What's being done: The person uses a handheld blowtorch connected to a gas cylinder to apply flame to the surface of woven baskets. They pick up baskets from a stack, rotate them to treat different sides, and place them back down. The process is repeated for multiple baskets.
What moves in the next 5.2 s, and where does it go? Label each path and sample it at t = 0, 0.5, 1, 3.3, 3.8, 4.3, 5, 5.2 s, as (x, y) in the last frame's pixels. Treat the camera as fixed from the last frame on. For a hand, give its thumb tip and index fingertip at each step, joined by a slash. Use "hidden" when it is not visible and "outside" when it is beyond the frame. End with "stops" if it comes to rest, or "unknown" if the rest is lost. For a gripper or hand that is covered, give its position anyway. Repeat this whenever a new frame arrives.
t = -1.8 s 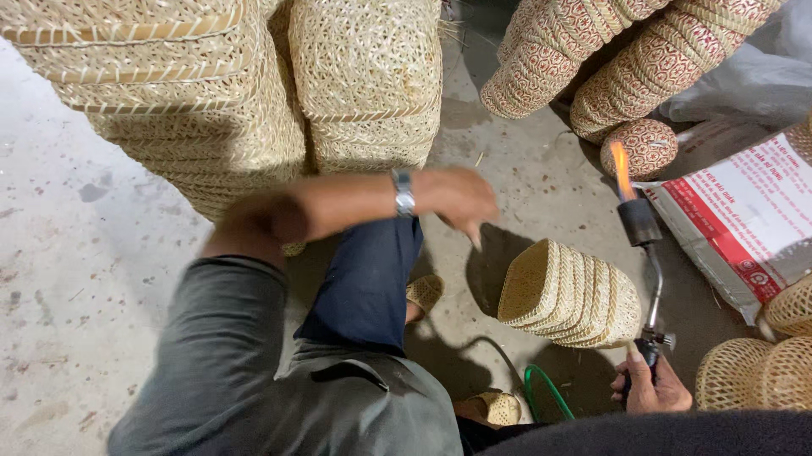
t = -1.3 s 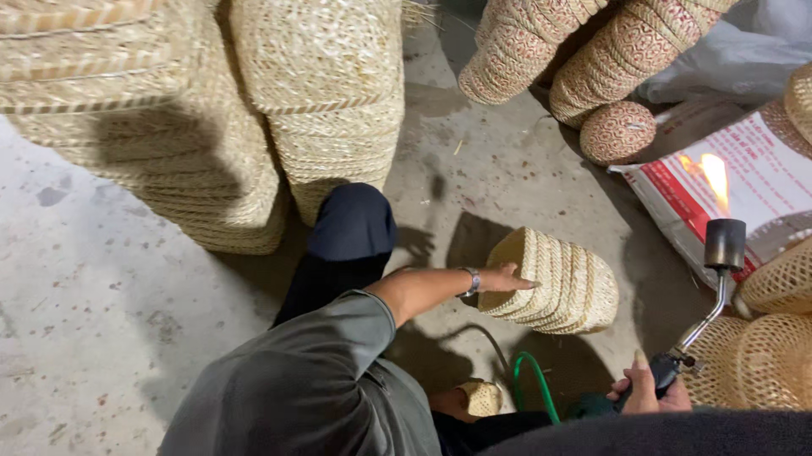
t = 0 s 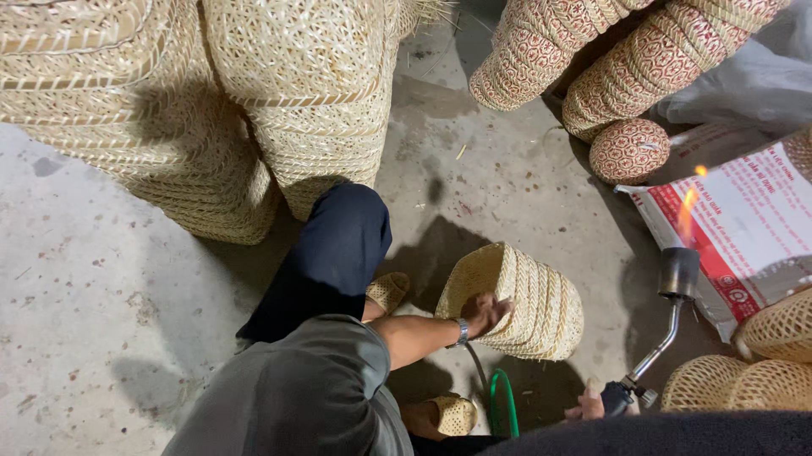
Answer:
gas blowtorch: (667, 336) (615, 300) (557, 294) (642, 315) (647, 315) (639, 307) (641, 301) (633, 300)
short stack of nested woven baskets: (514, 301) (508, 305) (503, 307) (511, 320) stops
tall stack of pale woven baskets: (308, 104) (308, 104) (308, 104) hidden (342, 83) (336, 89) (323, 98) (325, 99)
right hand: (591, 379)/(588, 384) (549, 328)/(554, 350) (505, 325)/(518, 335) (571, 337)/(575, 346) (572, 334)/(574, 344) (568, 330)/(572, 341) (563, 329)/(568, 336) (559, 329)/(564, 337)

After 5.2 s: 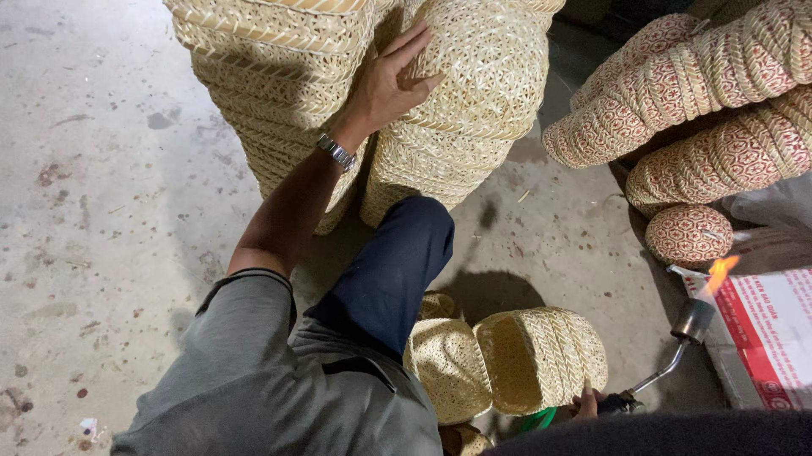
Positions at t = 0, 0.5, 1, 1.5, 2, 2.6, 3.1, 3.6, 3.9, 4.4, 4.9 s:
gas blowtorch: (670, 364) (664, 362) (664, 359) (665, 359) (662, 356) (657, 350) (663, 353) (654, 347) (657, 351) (656, 356) (651, 354)
left hand: (425, 76)/(430, 34) (425, 82)/(430, 35) (422, 88)/(428, 34) (410, 92)/(423, 38) (431, 71)/(430, 28) (446, 117)/(442, 75) (484, 112)/(490, 46) (494, 115)/(499, 51) (487, 141)/(511, 102) (500, 176)/(491, 141) (508, 189)/(505, 136)

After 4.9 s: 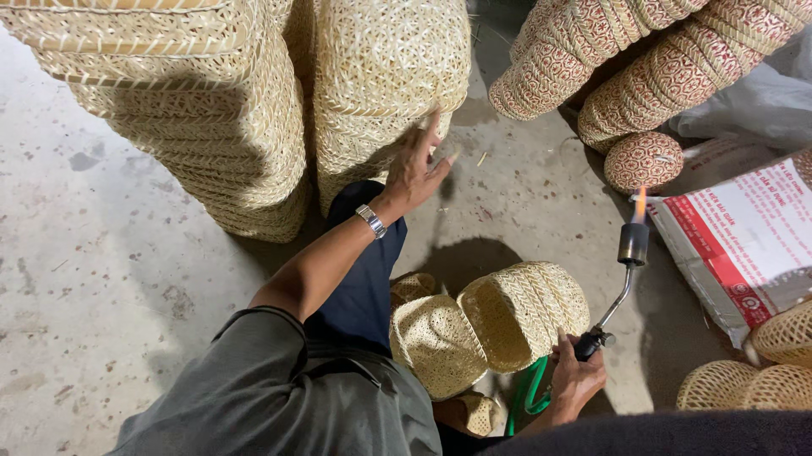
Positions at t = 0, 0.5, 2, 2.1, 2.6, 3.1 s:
gas blowtorch: (623, 294) (629, 292) (634, 299) (635, 299) (593, 277) (628, 296)
small woven basket with loop: (436, 345) (436, 345) (436, 317) (449, 290) (506, 191) (514, 186)
left hand: (454, 163)/(437, 109) (464, 235)/(470, 209) (441, 309)/(436, 306) (455, 270)/(445, 272) (499, 142)/(480, 163) (471, 126)/(474, 134)
right hand: (564, 333)/(570, 338) (569, 331)/(574, 335) (576, 329)/(579, 342) (588, 330)/(582, 343) (594, 346)/(592, 370) (621, 364)/(617, 390)

